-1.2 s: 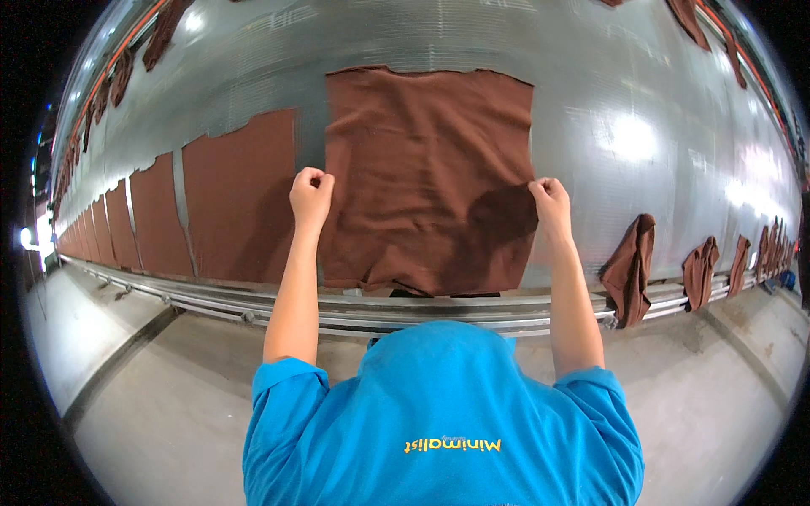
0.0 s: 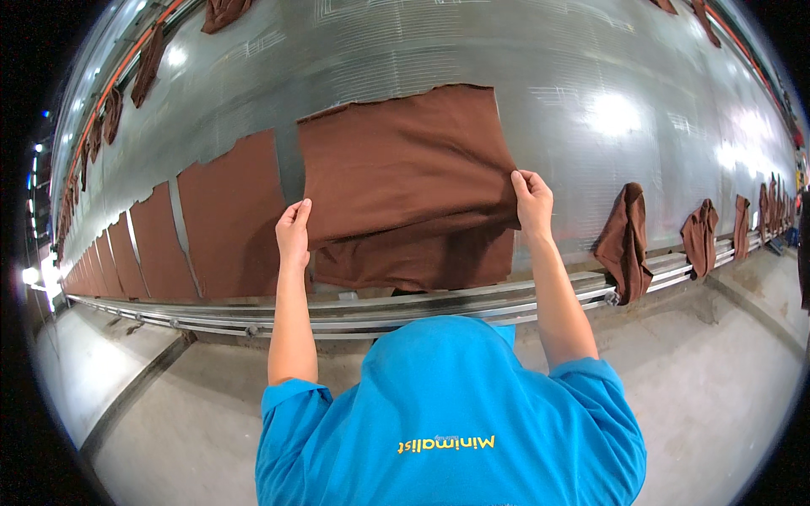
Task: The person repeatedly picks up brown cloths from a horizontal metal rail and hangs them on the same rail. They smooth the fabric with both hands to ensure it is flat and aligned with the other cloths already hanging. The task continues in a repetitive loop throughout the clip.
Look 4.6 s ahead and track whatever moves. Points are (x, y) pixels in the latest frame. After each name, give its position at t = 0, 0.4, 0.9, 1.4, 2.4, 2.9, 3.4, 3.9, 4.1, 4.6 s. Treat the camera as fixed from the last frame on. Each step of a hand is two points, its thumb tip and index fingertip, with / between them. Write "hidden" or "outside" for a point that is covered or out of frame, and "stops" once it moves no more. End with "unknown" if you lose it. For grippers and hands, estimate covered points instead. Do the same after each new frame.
left hand: (306, 201)/(309, 202) (306, 207)/(309, 208) (311, 209)/(314, 210) (317, 209)/(320, 211) (323, 210)/(325, 213) (318, 212)/(318, 215) (318, 216)/(320, 218) (336, 203)/(326, 193) (363, 184)/(351, 162) (381, 120)/(353, 97)
right hand: (516, 172)/(513, 174) (515, 174)/(512, 177) (516, 177)/(512, 180) (517, 178)/(516, 180) (533, 182)/(535, 184) (453, 150)/(463, 120) (440, 145)/(450, 108) (430, 123)/(444, 88) (430, 131)/(442, 97) unknown

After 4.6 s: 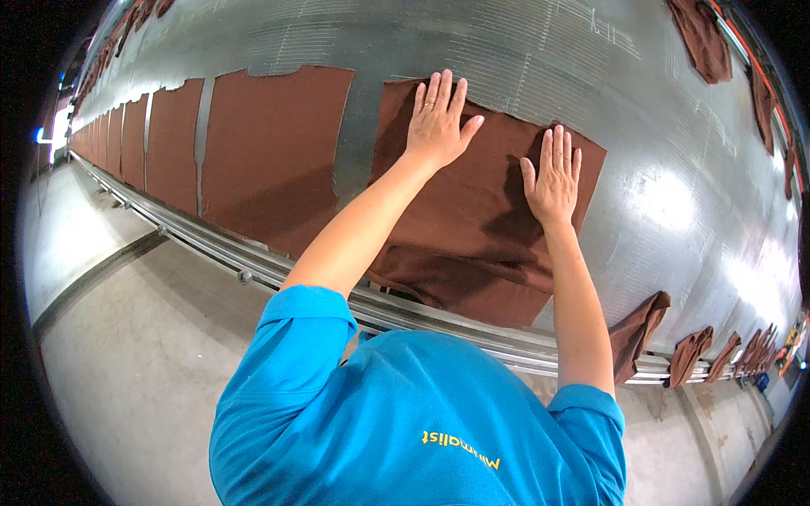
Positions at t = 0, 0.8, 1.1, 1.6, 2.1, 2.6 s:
brown cloth panel: (478, 202) (479, 206) (471, 205) (478, 201) (477, 197) (466, 250)
left hand: (481, 118)/(461, 77) (489, 153)/(463, 102) (535, 165)/(530, 121) (389, 160)/(368, 130) (352, 223)/(347, 226) (313, 281)/(321, 269)

